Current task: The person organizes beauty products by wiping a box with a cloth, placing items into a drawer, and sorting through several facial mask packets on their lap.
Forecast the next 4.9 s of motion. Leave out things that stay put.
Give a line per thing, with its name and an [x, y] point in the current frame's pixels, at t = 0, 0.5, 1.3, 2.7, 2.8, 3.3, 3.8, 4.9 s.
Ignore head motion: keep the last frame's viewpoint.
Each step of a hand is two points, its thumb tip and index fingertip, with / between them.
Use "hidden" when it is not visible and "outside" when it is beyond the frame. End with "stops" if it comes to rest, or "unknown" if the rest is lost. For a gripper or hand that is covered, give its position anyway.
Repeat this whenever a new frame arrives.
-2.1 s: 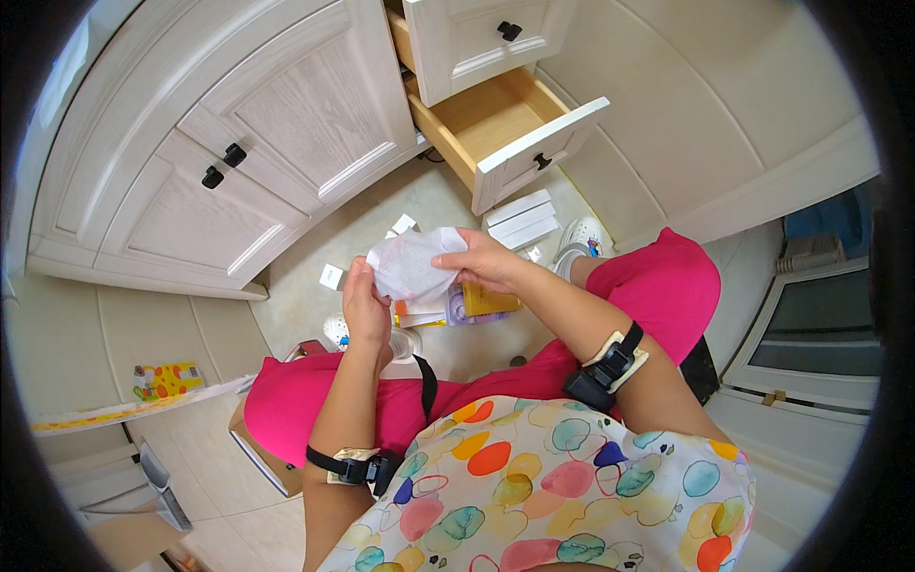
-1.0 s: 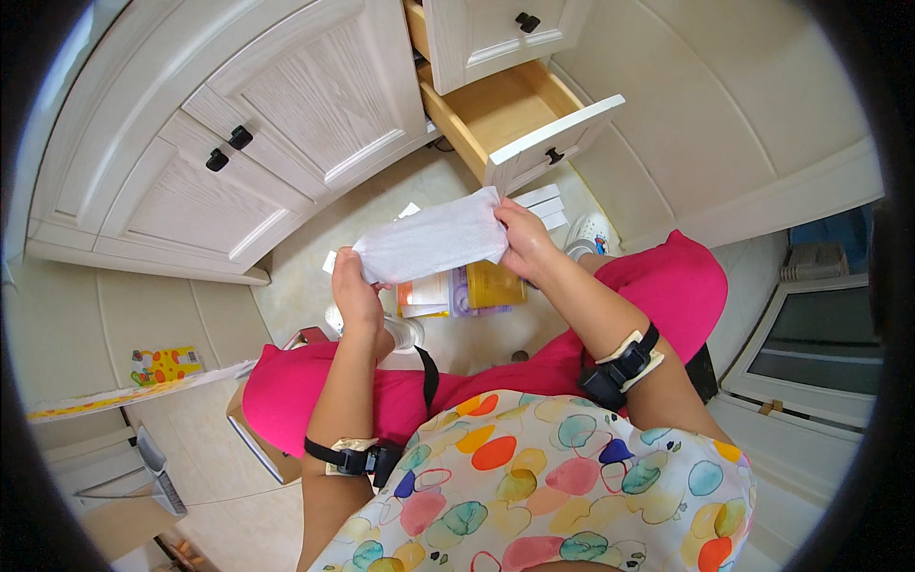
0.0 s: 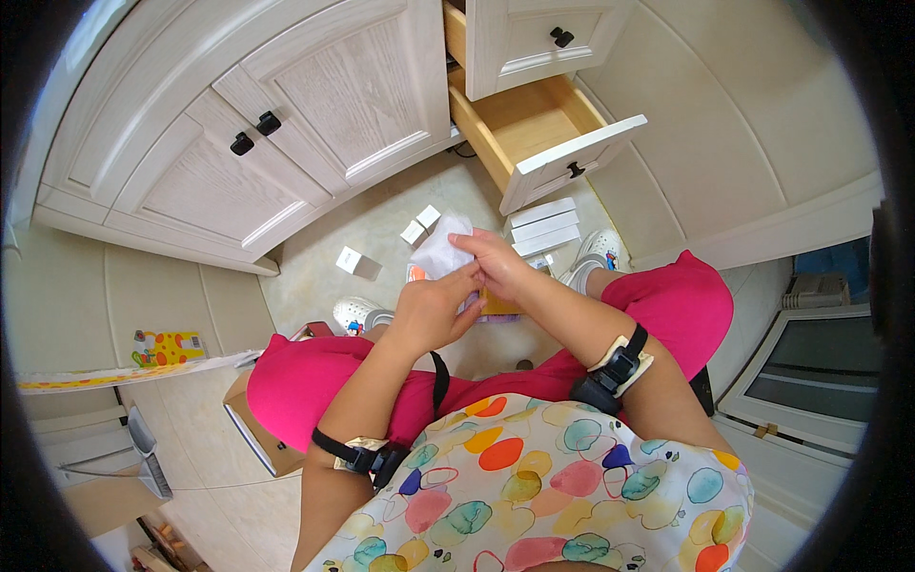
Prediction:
white cleaning cloth: [442, 249] [440, 262] [441, 266] [404, 256] [387, 246] [547, 262] [467, 260] [426, 166]
pink and white mask box: [546, 242] [546, 242] [538, 248] [537, 259] [524, 274] [479, 291] [523, 294] [501, 236]
left hand: [474, 302]/[478, 267] [416, 254]/[426, 250] [429, 253]/[433, 254] [389, 250]/[394, 246] [385, 251]/[386, 244] [541, 319]/[552, 269] [461, 295]/[458, 263] [424, 189]/[429, 177]
right hand: [456, 232]/[447, 240] [451, 249]/[442, 242] [571, 247]/[570, 231] [580, 251]/[585, 238] [567, 263]/[571, 247] [515, 292]/[517, 261] [542, 278]/[553, 259] [577, 237]/[556, 200]

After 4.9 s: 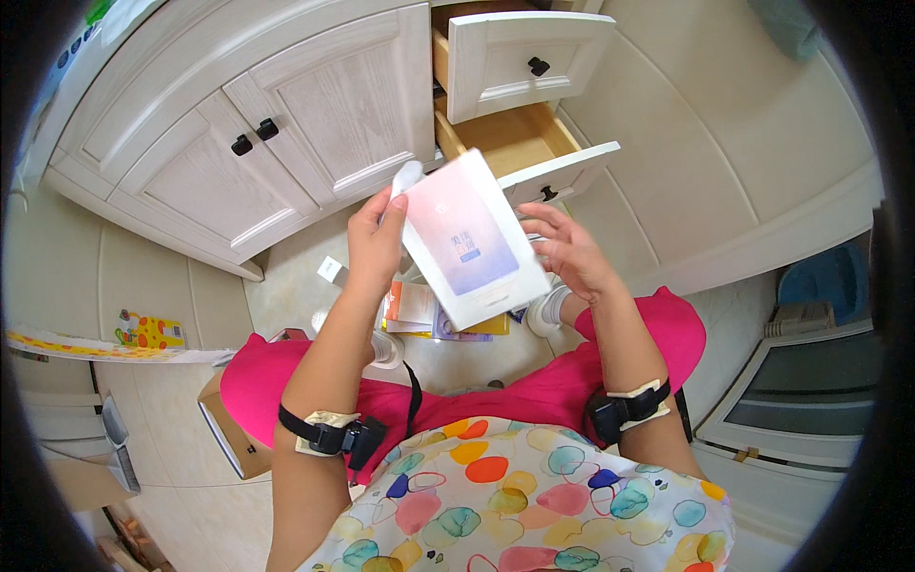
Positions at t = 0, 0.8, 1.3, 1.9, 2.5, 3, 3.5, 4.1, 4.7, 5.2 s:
white cleaning cloth: [406, 177] [442, 211] [422, 174] hidden hidden [462, 273] [555, 157] [563, 166] [527, 188] [517, 224]
pink and white mask box: [466, 240] [505, 207] [489, 240] [483, 239] [489, 240] [544, 217] [546, 242] [566, 237] [569, 217] [585, 219]
left hand: [402, 197]/[409, 187] [449, 239]/[455, 221] [424, 220]/[425, 182] [485, 343]/[519, 294] [518, 318]/[535, 265] [428, 294]/[449, 274] [574, 258]/[564, 181] [587, 267]/[571, 183] [549, 273]/[530, 203] [556, 295]/[531, 217]
right hand: [539, 246]/[524, 214] [539, 196]/[531, 194] [522, 217]/[503, 219] [533, 212]/[501, 220] [548, 209]/[507, 215] [578, 201]/[535, 195] [556, 202]/[502, 190] [549, 210]/[501, 209] [576, 199]/[533, 183] [572, 188]/[531, 164]

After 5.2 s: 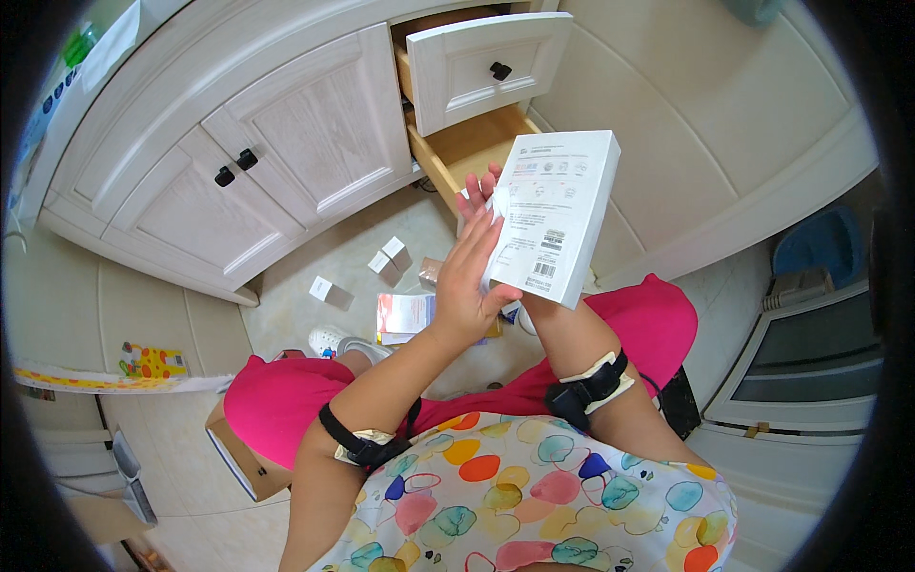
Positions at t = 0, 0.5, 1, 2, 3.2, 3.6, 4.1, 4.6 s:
white cleaning cloth: [487, 227] [482, 258] [426, 225] [437, 220] hidden hidden hidden hidden
pink and white mask box: [552, 214] [513, 172] [518, 190] [483, 239] [585, 193] stops
upper white drawer with black knob: [488, 69] [488, 69] [488, 69] [488, 69] [488, 53] [472, 47] [465, 43] [463, 44]
left hand: [527, 292]/[498, 219] [443, 214]/[473, 190] [393, 213]/[427, 196] [419, 254]/[433, 222] [482, 86]/[489, 72] [470, 72]/[473, 64] [460, 66]/[464, 57] [464, 67]/[467, 50]
right hand: [538, 186]/[495, 168] [585, 179]/[556, 159] [568, 191]/[558, 177] [503, 240]/[528, 218] [633, 166]/[603, 169] [637, 165]/[609, 167] stops

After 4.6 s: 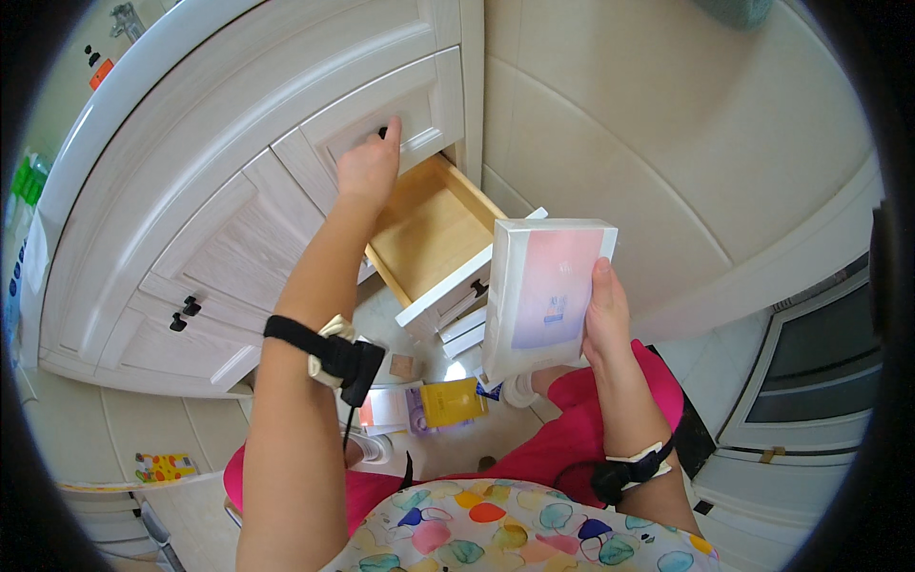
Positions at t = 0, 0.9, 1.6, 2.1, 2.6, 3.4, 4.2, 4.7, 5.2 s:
white cleaning cloth: hidden hidden hidden hidden hidden hidden hidden [379, 352] [359, 386]
pink and white mask box: [548, 297] [447, 195] [425, 204] [416, 200] [406, 201] [406, 204] [402, 193] stops
lower white drawer with wooden interior: [440, 240] [430, 248] [438, 254] [436, 254] [429, 253] [424, 253] [429, 246] stops
left hand: [391, 154]/[390, 131] [433, 313]/[421, 304] [439, 317]/[428, 309] [439, 319]/[426, 309] [439, 322]/[426, 309] [439, 322]/[427, 309] [439, 320]/[425, 304] [366, 323]/[366, 319] [344, 361]/[346, 359]
right hand: [607, 257]/[574, 253] [487, 201]/[496, 169] [425, 215]/[417, 206] [411, 209]/[407, 204] [404, 196]/[401, 191] [399, 180]/[398, 166] [417, 214]/[432, 184] [499, 328]/[497, 322] [502, 330]/[495, 319]

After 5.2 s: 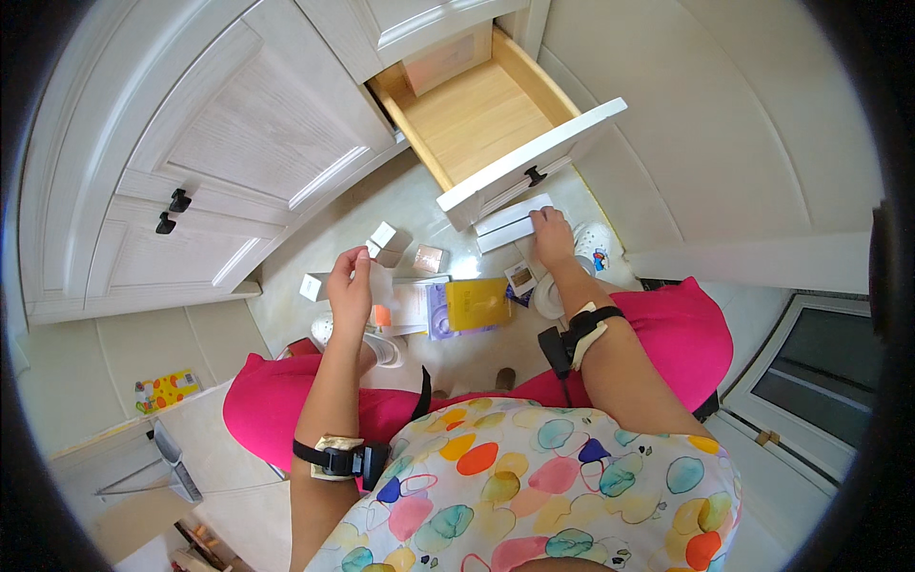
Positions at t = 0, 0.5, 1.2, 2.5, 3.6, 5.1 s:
white cleaning cloth: [379, 283] [359, 304] [476, 251] [342, 290] [364, 335] [422, 331]
pink and white mask box: [509, 235] [511, 239] [437, 337] [441, 345] [427, 327] [456, 333]
left hand: [362, 253]/[365, 251] [340, 287]/[345, 278] [468, 311]/[490, 282] [314, 308]/[309, 268] [344, 304]/[347, 268] [416, 308]/[424, 288]
right hand: [541, 230]/[535, 216] [541, 226]/[537, 218] [502, 299]/[509, 247] [564, 242]/[531, 226] [559, 256]/[535, 214] [556, 288]/[572, 210]

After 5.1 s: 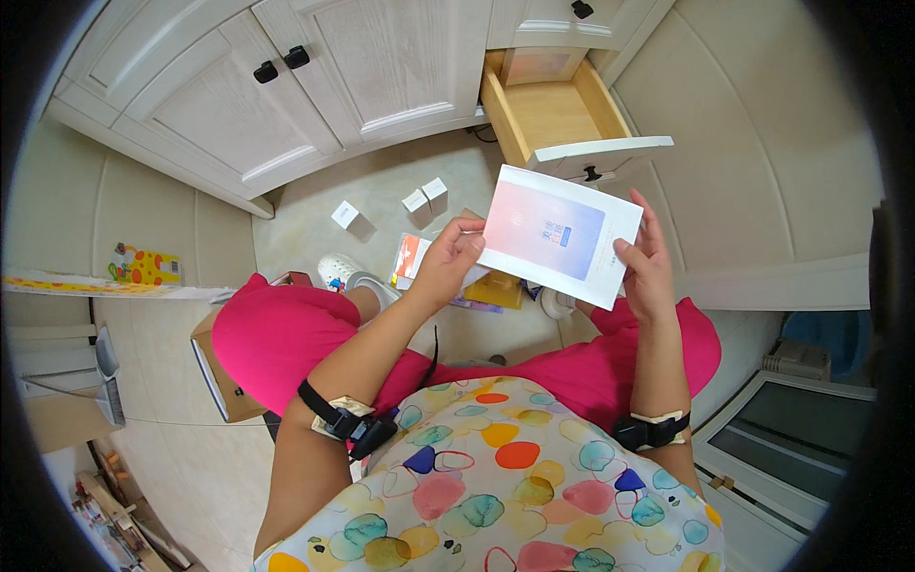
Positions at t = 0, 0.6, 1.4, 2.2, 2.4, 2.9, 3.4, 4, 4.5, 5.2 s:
white cleaning cloth: [469, 272] [452, 209] [484, 187] [590, 162] [579, 137] [581, 160] [571, 161] stops
pink and white mask box: [559, 236] [550, 243] [570, 276] [579, 272] [575, 269] [579, 269] [584, 260] [593, 259] [585, 259] [583, 263]
left hand: [480, 242]/[488, 230] [441, 216]/[450, 204] [469, 191]/[467, 182] [570, 181]/[573, 170] [574, 164]/[569, 157] [577, 189]/[574, 173] [575, 31]/[575, 11] [579, 16]/[571, 19] [582, 22]/[575, 26] [596, 47]/[592, 45]
right hand: [616, 242]/[634, 192] [584, 238]/[582, 191] [595, 287]/[589, 237] [600, 281]/[592, 240] [599, 281]/[592, 238] [601, 280]/[594, 238] [604, 278]/[598, 237] [609, 277]/[604, 233] [603, 278]/[595, 233] [597, 275]/[588, 231]

